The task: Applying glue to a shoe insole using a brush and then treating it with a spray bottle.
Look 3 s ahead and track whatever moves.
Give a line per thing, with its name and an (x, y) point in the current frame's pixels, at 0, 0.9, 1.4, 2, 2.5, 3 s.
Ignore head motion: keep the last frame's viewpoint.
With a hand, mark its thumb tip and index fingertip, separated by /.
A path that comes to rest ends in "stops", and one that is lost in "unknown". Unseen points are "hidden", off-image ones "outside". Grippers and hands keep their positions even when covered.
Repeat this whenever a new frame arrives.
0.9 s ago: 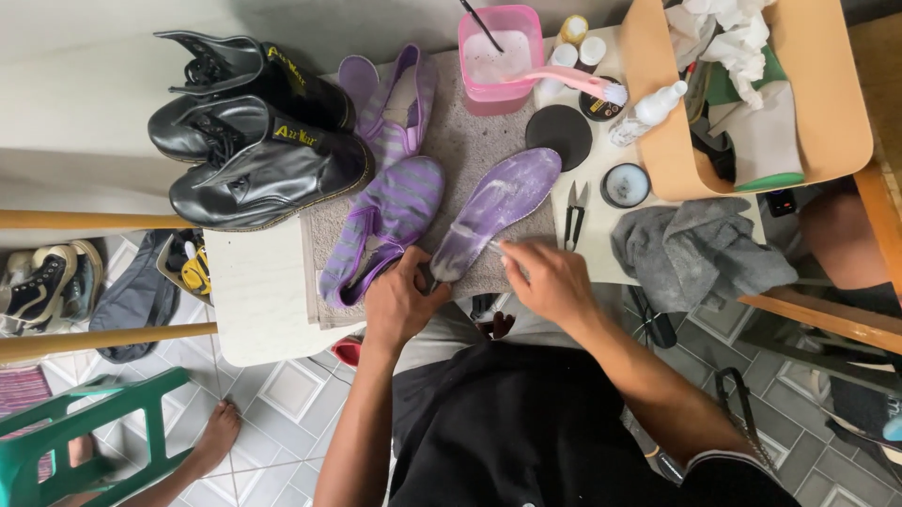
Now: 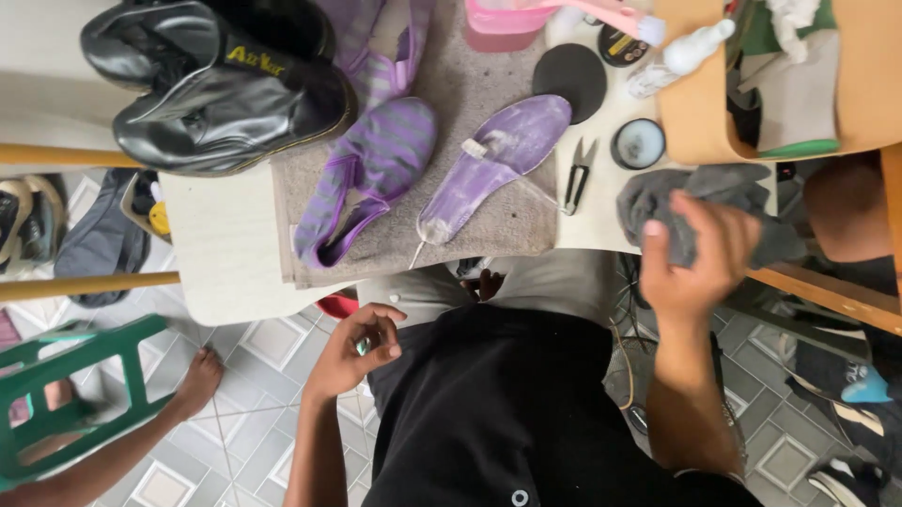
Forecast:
gray cloth: (691, 204) (413, 331) (402, 303) (721, 301) (730, 217) (730, 217)
left hand: (403, 347)/(404, 319) (357, 320)/(358, 311) (364, 337)/(360, 328) (432, 330)/(432, 311) (375, 297)/(372, 272) (409, 310)/(405, 302)
right hand: (654, 222)/(675, 197) (404, 343)/(403, 317) (418, 310)/(412, 299) (735, 305)/(738, 262) (623, 234)/(631, 226) (527, 192)/(539, 178)

